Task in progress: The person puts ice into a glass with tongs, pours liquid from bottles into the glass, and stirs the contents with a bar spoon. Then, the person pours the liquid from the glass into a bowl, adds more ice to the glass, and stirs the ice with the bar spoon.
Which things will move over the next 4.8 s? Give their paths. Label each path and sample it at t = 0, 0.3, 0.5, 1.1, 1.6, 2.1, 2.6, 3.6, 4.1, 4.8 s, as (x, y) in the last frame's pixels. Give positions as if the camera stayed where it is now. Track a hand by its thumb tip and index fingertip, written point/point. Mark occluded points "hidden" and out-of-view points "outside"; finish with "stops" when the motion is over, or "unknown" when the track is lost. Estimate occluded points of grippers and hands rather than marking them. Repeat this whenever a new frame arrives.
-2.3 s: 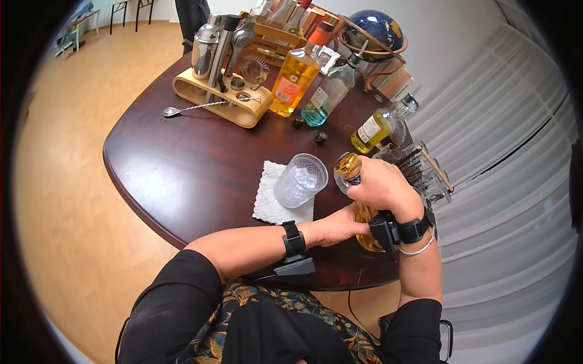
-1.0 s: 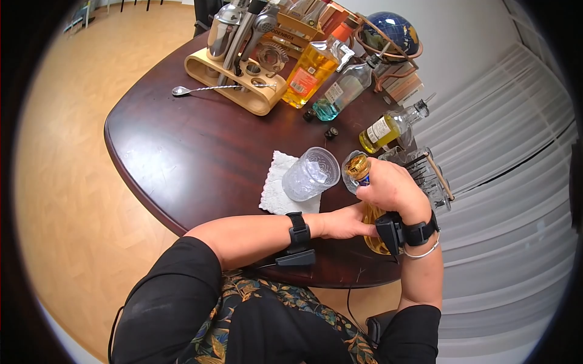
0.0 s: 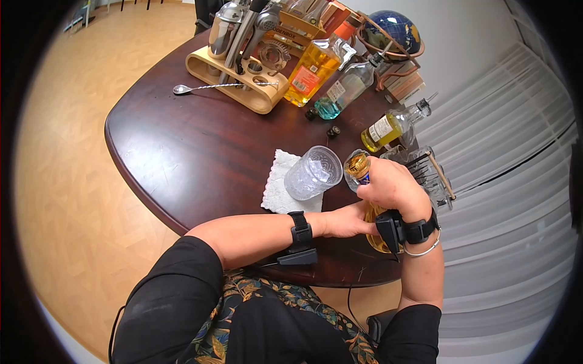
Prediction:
XO brandy bottle with gold cap: (376, 219) (375, 216) (380, 212) (385, 210) (404, 217) (398, 216) (394, 214) stops
right hand: (365, 188)/(371, 176) (367, 187)/(371, 173) (379, 183)/(382, 167) (401, 194)/(401, 192) (424, 207)/(438, 183) (418, 183)/(422, 190) (419, 192)/(424, 193) (422, 180)/(424, 191) (421, 190)/(426, 187) (412, 192)/(423, 190)

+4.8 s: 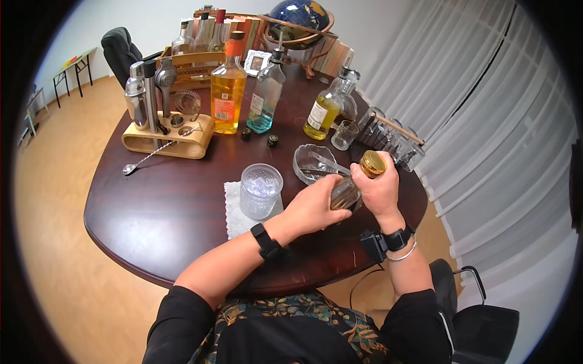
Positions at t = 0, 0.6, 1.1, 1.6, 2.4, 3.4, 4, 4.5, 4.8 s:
XO brandy bottle with gold cap: (346, 193) (340, 109) (302, 110) stops
clear mixing glass with ice: (261, 191) (261, 191) (261, 191) (261, 191) (261, 191) (255, 181) (273, 173) (279, 165) (269, 171)
left hand: (346, 214)/(339, 180) (332, 243)/(335, 225) (330, 238)/(333, 222) (327, 239)/(332, 221) (287, 196)/(299, 179) (237, 187)/(240, 180) (237, 183)/(238, 179) (233, 181)/(238, 178) (231, 180)/(236, 176)
right hand: (354, 165)/(367, 157) (357, 61)/(361, 58) (307, 69)/(329, 70) (298, 76)/(324, 78) (295, 172)/(284, 154) (248, 181)/(263, 159) (266, 191)/(289, 147) (292, 155)/(282, 149) (266, 186)/(284, 145)

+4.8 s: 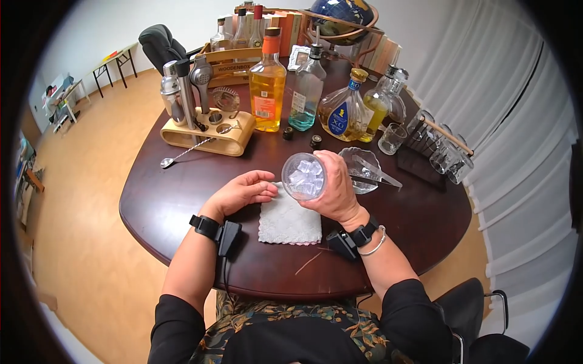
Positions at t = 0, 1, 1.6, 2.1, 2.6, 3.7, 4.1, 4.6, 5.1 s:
clear mixing glass with ice: (305, 177) (320, 174) (313, 181) (308, 184) (318, 184) (302, 193) (318, 189) (310, 192) (297, 197)
left hand: (266, 183)/(273, 178) (266, 185)/(272, 178) (261, 177)/(269, 166) (262, 177)/(271, 165) (267, 178)/(273, 166) (265, 181)/(272, 166) (267, 184)/(274, 168) (265, 186)/(275, 169) (266, 194)/(279, 172)
right hand: (301, 193)/(321, 151) (338, 161)/(317, 157) (307, 186)/(318, 156) (299, 203)/(319, 156) (329, 177)/(317, 159) (292, 215)/(309, 163) (327, 187)/(316, 162) (295, 214)/(309, 167) (285, 224)/(299, 171)

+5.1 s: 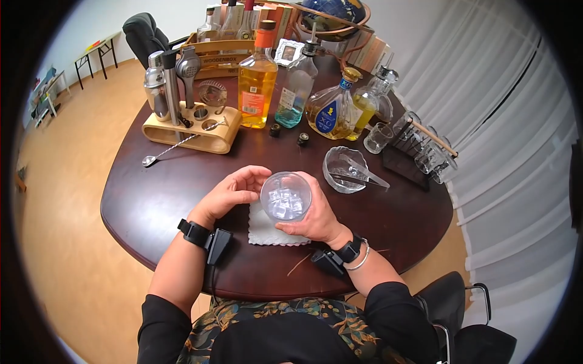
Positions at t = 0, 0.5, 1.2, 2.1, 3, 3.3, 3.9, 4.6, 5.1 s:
yellow liquor bottle with pour spout: (366, 106) (366, 106) (367, 104) (378, 100) (409, 211) (394, 236) (383, 226) stops
left hand: (258, 197)/(270, 173) (266, 219)/(278, 178) (274, 233)/(285, 186) stops
right hand: (277, 227)/(292, 173) (276, 227)/(284, 177) (377, 68)/(389, 74) (409, 64)/(403, 70) (399, 132)/(406, 138) (359, 192)/(367, 192) (343, 210)/(351, 204) stops

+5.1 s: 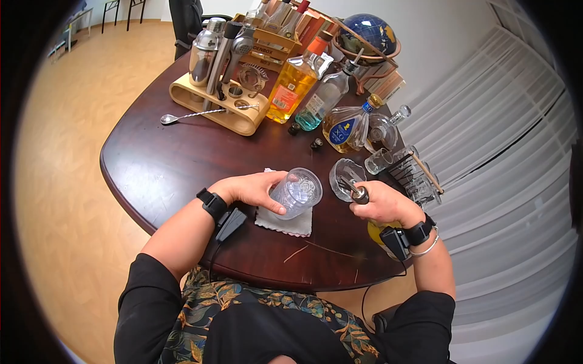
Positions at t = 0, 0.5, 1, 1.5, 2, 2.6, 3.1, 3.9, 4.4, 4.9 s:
clear mixing glass with ice: (295, 193) (295, 193) (296, 193) (296, 193) (296, 193) (297, 192) (297, 192) (296, 193) (297, 193) (307, 183)
yellow liquor bottle with pour spout: (382, 228) (381, 229) (404, 220) (416, 147) (393, 123) (379, 132) (377, 135) (383, 134) stops
right hand: (354, 209)/(359, 207) (352, 210)/(358, 206) (417, 161)/(418, 164) (455, 107)/(452, 111) (428, 97)/(426, 100) (403, 103)/(403, 107) (395, 104)/(398, 108) (349, 128)/(368, 125) (322, 213)/(318, 167) (320, 184)/(316, 163)

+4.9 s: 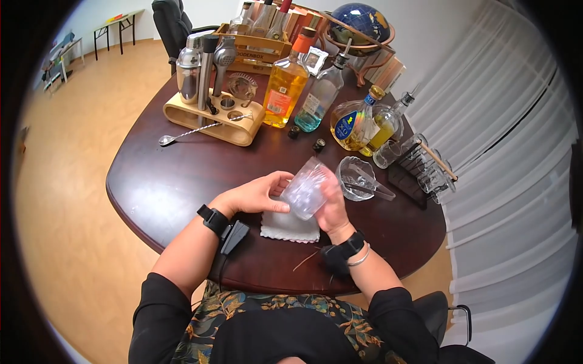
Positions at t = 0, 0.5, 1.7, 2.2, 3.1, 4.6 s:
clear mixing glass with ice: (308, 188) (315, 181) (308, 190) (311, 189) (305, 191) (309, 169)
left hand: (289, 208)/(296, 180) (274, 163)/(288, 173) (282, 174)/(286, 167) (283, 176)/(288, 174) (277, 174)/(283, 174) (277, 181)/(282, 175)
right hand: (320, 189)/(316, 166) (299, 198)/(328, 161) (303, 201)/(323, 166) (296, 210)/(323, 162) (298, 207)/(323, 161) (301, 177)/(333, 142)

